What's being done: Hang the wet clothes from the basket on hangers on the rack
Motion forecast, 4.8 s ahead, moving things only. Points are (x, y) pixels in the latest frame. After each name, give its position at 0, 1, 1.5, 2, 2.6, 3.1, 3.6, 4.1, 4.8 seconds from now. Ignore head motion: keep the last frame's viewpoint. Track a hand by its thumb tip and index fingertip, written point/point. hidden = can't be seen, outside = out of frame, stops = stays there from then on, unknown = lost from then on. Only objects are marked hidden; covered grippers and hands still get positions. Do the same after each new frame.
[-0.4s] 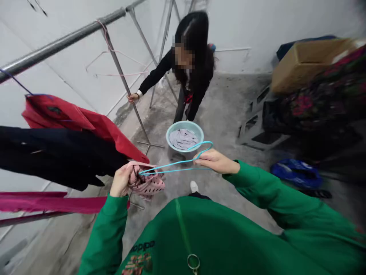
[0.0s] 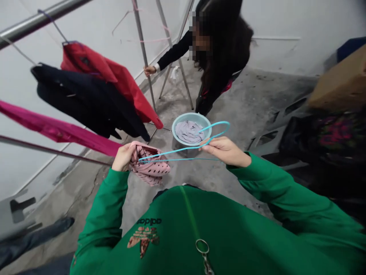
pink top with black dashes: (149, 165) (159, 159) (152, 163) (149, 161) (151, 152) (150, 158) (149, 158) (147, 156) (163, 157)
turquoise wire hanger: (189, 149) (167, 142) (139, 128) (140, 130) (127, 132) (125, 139) (128, 140) (126, 137) (123, 119)
left hand: (139, 145)/(139, 146) (154, 143)/(156, 144) (128, 147)/(131, 143) (125, 145)/(127, 146) (118, 144)/(115, 139) (115, 152)/(116, 141) (119, 151)/(118, 144) (117, 149)/(117, 143) (108, 151)/(112, 147)
right hand: (202, 148)/(205, 156) (168, 143)/(179, 152) (166, 154)/(168, 156) (167, 143)/(166, 141) (178, 125)/(172, 124) (175, 127)/(171, 127) (174, 128)/(170, 129) (171, 133)/(166, 130) (182, 109)/(178, 109)

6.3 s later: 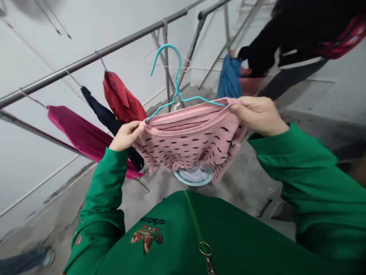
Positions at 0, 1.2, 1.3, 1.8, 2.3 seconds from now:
pink top with black dashes: (190, 143) (210, 98) (204, 93) (152, 90) (154, 99)
turquoise wire hanger: (177, 97) (184, 11) (171, 17) (131, 48) (131, 64)
left hand: (142, 127)/(144, 129) (137, 142)/(140, 140) (137, 143)/(140, 141) (138, 152)/(141, 152) (141, 154)/(145, 154)
right hand: (229, 106)/(228, 113) (231, 22)/(240, 33) (216, 27)/(221, 36) (155, 55)/(158, 58) (152, 70)/(153, 71)

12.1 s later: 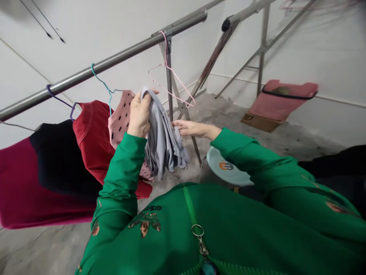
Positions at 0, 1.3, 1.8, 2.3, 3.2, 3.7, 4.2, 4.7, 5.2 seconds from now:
light gray garment: (162, 136) (187, 105) (202, 104) (197, 95) (182, 147) (176, 158) (160, 148) (152, 134) (162, 135)
pink wire hanger: (166, 66) (166, 66) (166, 66) (166, 66) (166, 66) (165, 69) (167, 61) (212, 104) (186, 116)
left hand: (151, 85)/(154, 92) (176, 146)/(167, 128) unknown
right hand: (179, 134)/(171, 128) (183, 66)/(177, 49) (208, 65)/(206, 38) unknown

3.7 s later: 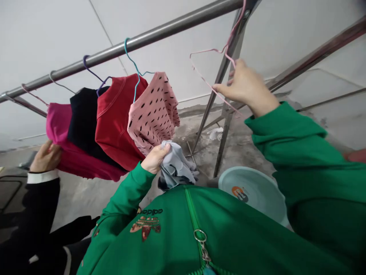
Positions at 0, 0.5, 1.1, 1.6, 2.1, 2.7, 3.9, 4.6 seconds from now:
light gray garment: (177, 166) (168, 147) (168, 130) (176, 136) (185, 139) (206, 129) (209, 137) (169, 129)
pink wire hanger: (225, 51) (231, 40) (260, 131) (215, 129) (224, 117) hidden (234, 90) (216, 67)
left hand: (171, 144)/(175, 146) (161, 114)/(166, 120) (153, 99)/(165, 103) (161, 101)/(163, 109) (154, 109)/(153, 112) (198, 137)/(186, 108) (209, 108)/(207, 99) (196, 95)/(193, 90)
right hand: (215, 88)/(232, 69) (233, 79)/(230, 72) (248, 137)/(245, 136) (204, 137)/(205, 138) (217, 122)/(218, 124) unknown

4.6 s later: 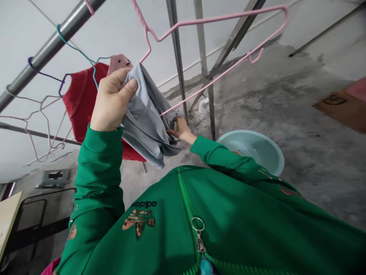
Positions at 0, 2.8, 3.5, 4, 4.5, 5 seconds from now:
light gray garment: (146, 118) (180, 123) (175, 119) (181, 119) (187, 118) (184, 117)
pink wire hanger: (151, 37) (134, 76) (143, 61) (147, 62) (159, 61) (163, 51)
left hand: (144, 77)/(145, 71) (118, 142)/(119, 139) (102, 136)/(105, 136) (115, 132)/(112, 120) (130, 129)/(116, 113) (110, 128)/(117, 124)
right hand: (168, 131)/(173, 121) (192, 50)/(224, 63) (189, 71)/(215, 69) (198, 76)/(217, 65) (205, 69)/(217, 72) (215, 73)/(229, 69)

